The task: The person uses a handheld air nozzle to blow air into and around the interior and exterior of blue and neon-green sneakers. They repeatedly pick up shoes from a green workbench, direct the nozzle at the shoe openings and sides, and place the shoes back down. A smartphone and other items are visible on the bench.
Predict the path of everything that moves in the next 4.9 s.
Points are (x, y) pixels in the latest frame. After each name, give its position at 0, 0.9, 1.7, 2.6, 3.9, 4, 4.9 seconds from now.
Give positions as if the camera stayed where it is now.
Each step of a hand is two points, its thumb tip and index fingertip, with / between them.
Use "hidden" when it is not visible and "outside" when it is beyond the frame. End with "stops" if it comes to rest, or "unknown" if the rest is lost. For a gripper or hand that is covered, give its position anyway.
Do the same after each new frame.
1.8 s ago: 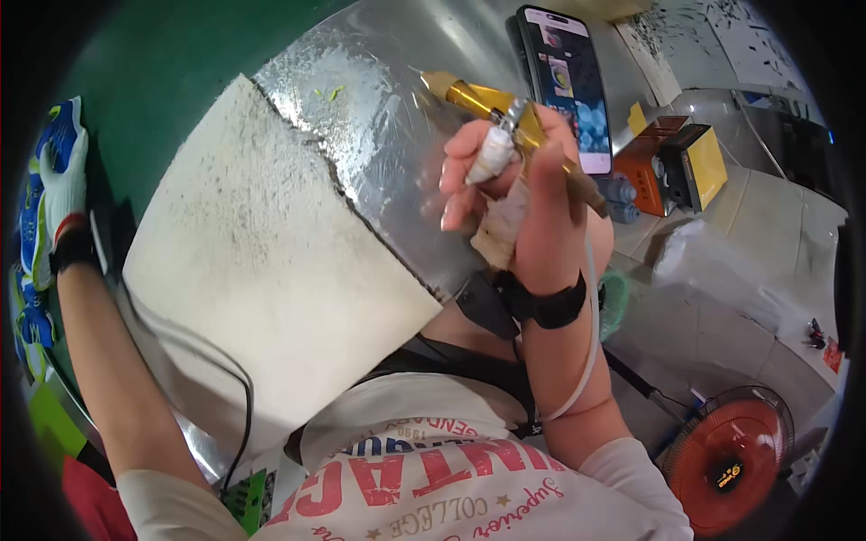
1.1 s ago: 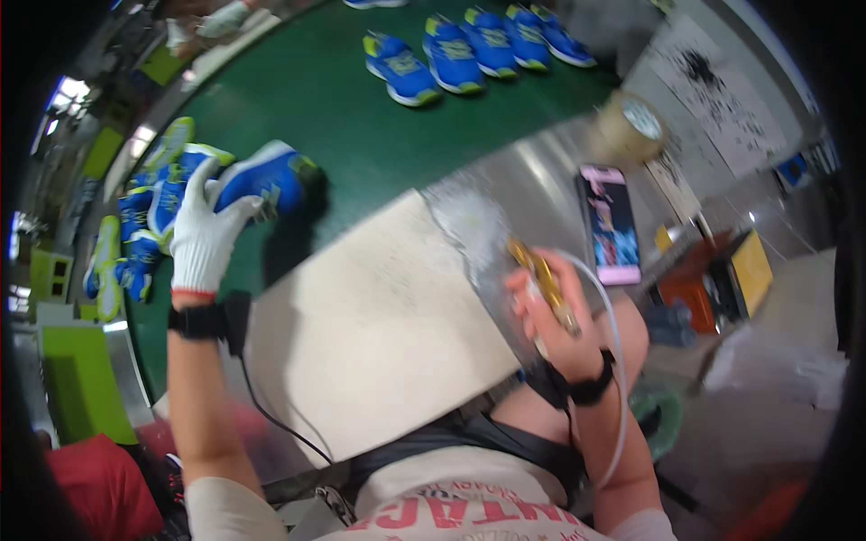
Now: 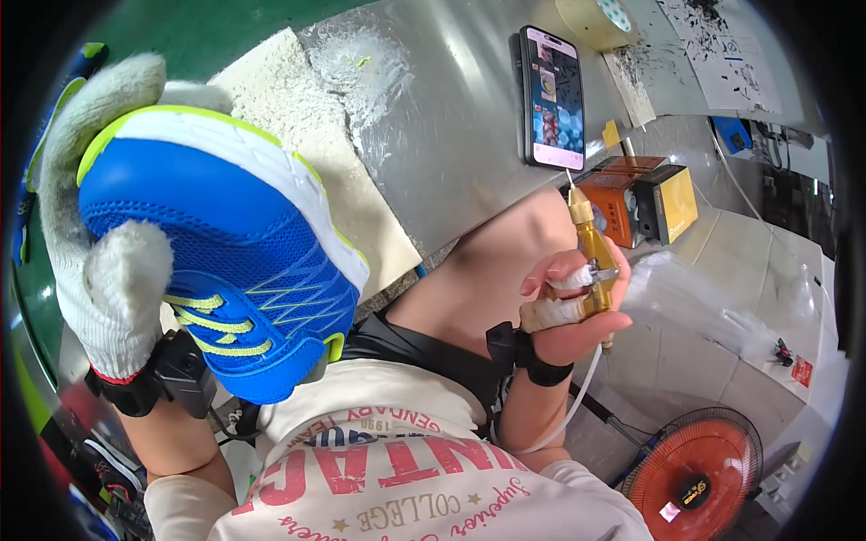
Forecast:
brass air nozzle with hose: (594, 257) (498, 286) (511, 199) (396, 291) (449, 362) (490, 357) (544, 276)
blue and neon-green sneaker: (227, 250) (261, 224) (273, 178) (201, 227) (282, 268) (303, 259) (330, 118)
left hand: (152, 249)/(142, 79) (286, 309)/(291, 74) (290, 204)/(319, 23) (83, 127)/(147, 96) (251, 356)/(342, 316) (309, 347)/(382, 298) (400, 122)/(473, 165)
right hand: (637, 334)/(602, 234) (597, 454)/(531, 270) (684, 391)/(561, 153) (533, 363)/(408, 276) (537, 438)/(449, 314) (604, 428)/(490, 324) (561, 393)/(556, 256)

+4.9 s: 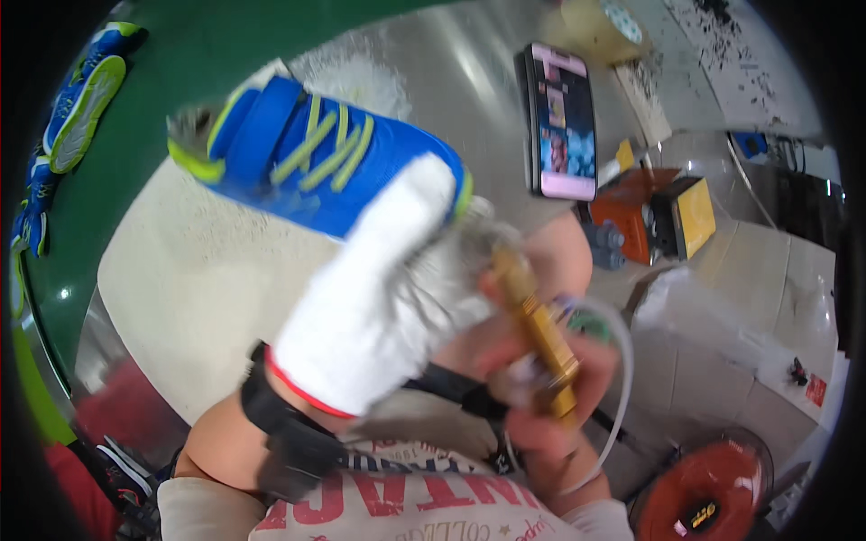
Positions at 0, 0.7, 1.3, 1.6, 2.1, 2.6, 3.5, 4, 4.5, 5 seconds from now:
brass air nozzle with hose: (537, 329) (581, 386) (540, 381) (542, 373) (546, 364) (655, 341) (438, 118) (446, 145) (479, 327) (456, 315)
blue and neon-green sneaker: (318, 160) (222, 80) stops
blue and neon-green sneaker: (81, 111) (81, 111) (81, 111) (81, 111) (81, 111) (81, 111) (81, 111) (96, 97) (125, 357) (143, 227)
left hand: (381, 169)/(466, 207) (427, 395)/(425, 386) (420, 341)/(418, 336) (407, 364)/(412, 355) (413, 300)/(408, 290) (174, 201)/(190, 168) outside (122, 147)/(120, 96) (187, 341)/(132, 203) (252, 294)/(270, 106)
right hand: (546, 450)/(554, 304) (556, 389)/(599, 368) (532, 381)/(552, 359) (532, 374)/(553, 351) (537, 363)/(562, 344) (628, 479)/(665, 275) (414, 150)/(435, 84) (431, 154)/(433, 100) (488, 424)/(480, 282) (533, 502)/(504, 309)

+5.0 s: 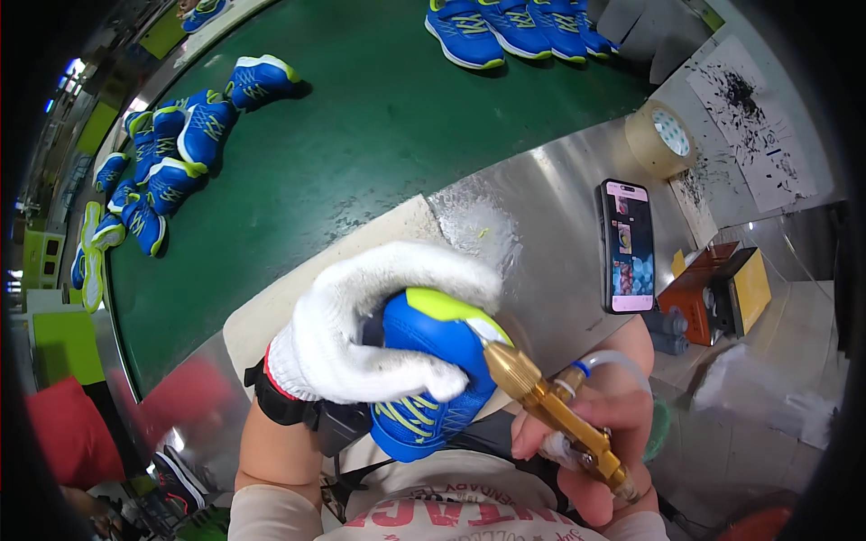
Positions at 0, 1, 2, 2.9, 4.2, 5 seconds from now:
brass air nozzle with hose: (558, 413) (512, 415) (607, 464) (542, 301) (524, 478) (505, 409)
blue and neon-green sneaker: (433, 372) (366, 387) (535, 412) (426, 32) (481, 20) (481, 20)
blue and neon-green sneaker: (262, 80) (262, 80) (262, 80) (262, 80) (385, 433) (344, 348)
left hand: (454, 398)/(466, 285) (274, 416)/(303, 387) (550, 405)/(586, 374) (421, 64)/(429, 86) (414, 455)/(427, 353) (239, 277)/(268, 243)
right hand: (587, 524)/(585, 410) (546, 455)/(505, 418) (600, 530)/(606, 467) (547, 327)/(539, 303) outside/(530, 458) (561, 462)/(500, 408)

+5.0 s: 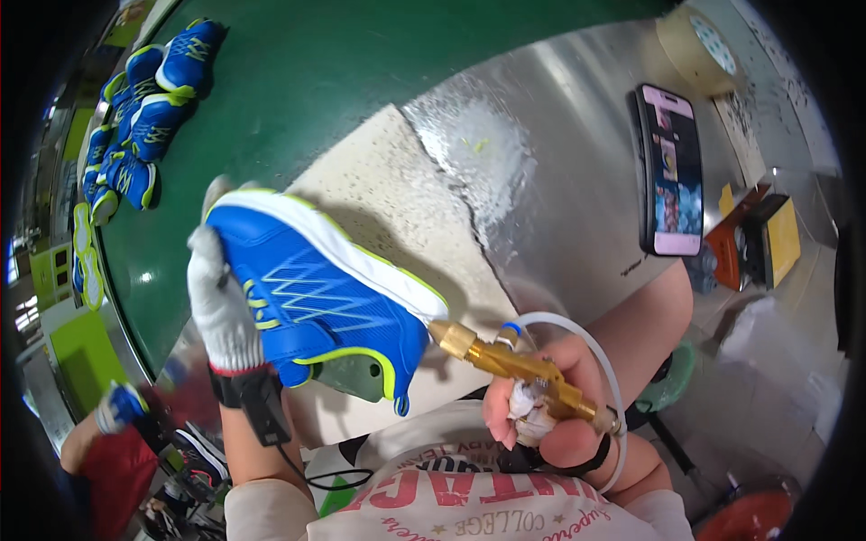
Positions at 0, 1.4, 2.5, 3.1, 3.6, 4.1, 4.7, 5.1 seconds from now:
brass air nozzle with hose: (521, 372) (632, 452) (568, 239) (549, 242) (557, 338) (524, 463) (488, 386) (499, 367)
blue and neon-green sneaker: (325, 295) (527, 420) outside stops
blue and neon-green sneaker: (188, 57) (188, 57) (188, 57) (174, 130) (260, 376) (330, 409) (316, 292) (318, 328)
left hand: (188, 238)/(226, 189) (565, 387)/(620, 331) outside (167, 185)/(136, 143) (194, 366)/(182, 290) (374, 434)/(368, 292) (201, 224)/(247, 173) (220, 351)/(258, 314)
right hand: (587, 451)/(516, 367) (614, 531)/(622, 447) (562, 272)/(560, 223) (513, 276)/(538, 205) (521, 375)/(548, 287) outside/(544, 468) (540, 490)/(475, 369) (532, 410)/(492, 372)

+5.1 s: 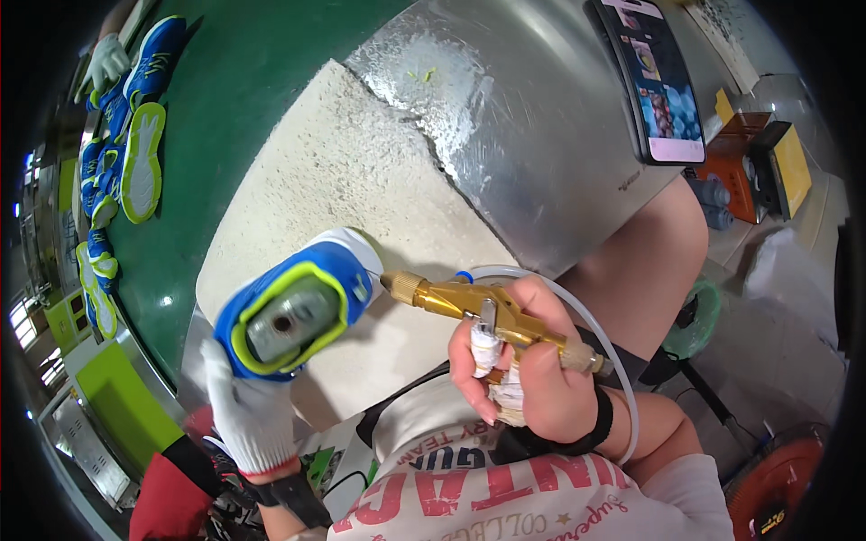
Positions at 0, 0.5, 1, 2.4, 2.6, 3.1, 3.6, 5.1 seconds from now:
brass air nozzle with hose: (487, 315) (459, 434) (636, 424) (544, 189) (544, 182) (520, 333) (510, 397) (524, 461)
blue and neon-green sneaker: (298, 304) (325, 325) (400, 287) outside stops
blue and neon-green sneaker: hidden hidden hidden (131, 55) (158, 27) (192, 379) (169, 359) (350, 342)
left hand: (206, 344)/(242, 301) (296, 410)/(382, 374) (467, 378)/(569, 311) (193, 8)/outside (190, 35)/(185, 2) (251, 368)/(182, 259) (285, 368)/(240, 169) (339, 422)/(432, 372)
right hand: (531, 362)/(484, 323) (454, 486)/(450, 419) (649, 510)/(642, 419) (514, 229)/(540, 188) (518, 222)/(535, 180) (525, 448)/(505, 273) outside/(535, 382) (507, 521)/(513, 436)

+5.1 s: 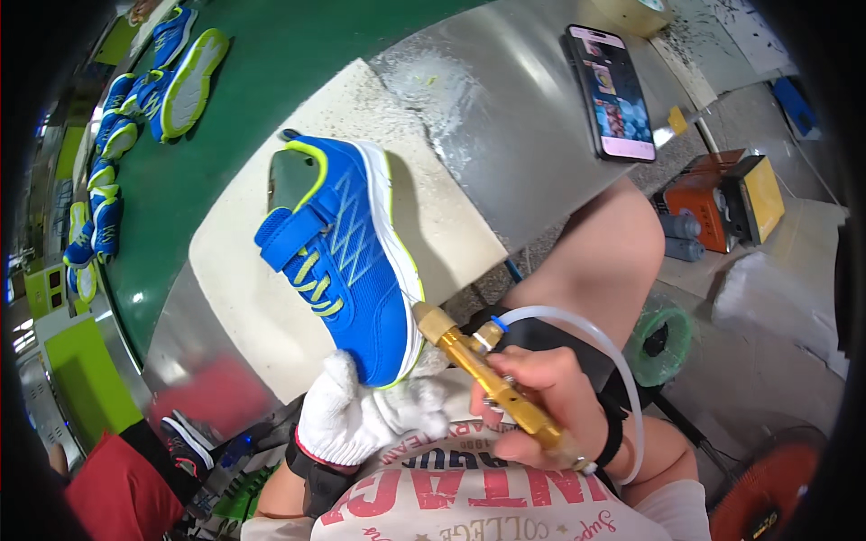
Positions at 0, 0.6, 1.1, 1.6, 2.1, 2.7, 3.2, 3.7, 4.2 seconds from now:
brass air nozzle with hose: (498, 388) (589, 323) (633, 338) (440, 290) (400, 316) (521, 130) (509, 138) (498, 200) (467, 314)
blue and neon-green sneaker: (345, 257) (413, 151) (273, 240) (297, 272) (300, 266) outside outside stops
blue and neon-green sneaker: (189, 84) (189, 84) (189, 84) (189, 84) (189, 84) (189, 84) (212, 46) (207, 204) (290, 242)
left hand: (316, 348)/(409, 319) (443, 181)/(550, 168) (261, 347)/(376, 307) (269, 347)/(340, 319) (269, 351)/(343, 321) outside/(340, 3) (218, 78)/(210, 71) (165, 218)/(151, 152) (327, 310)/(317, 132)
right hand: (481, 465)/(486, 358) (569, 440)/(593, 333) (598, 484)/(556, 358) (431, 376)/(435, 261) (393, 401)/(391, 282) (522, 152)/(523, 134) (515, 158)/(504, 146) (478, 233)/(498, 167) (560, 539)/(480, 284)

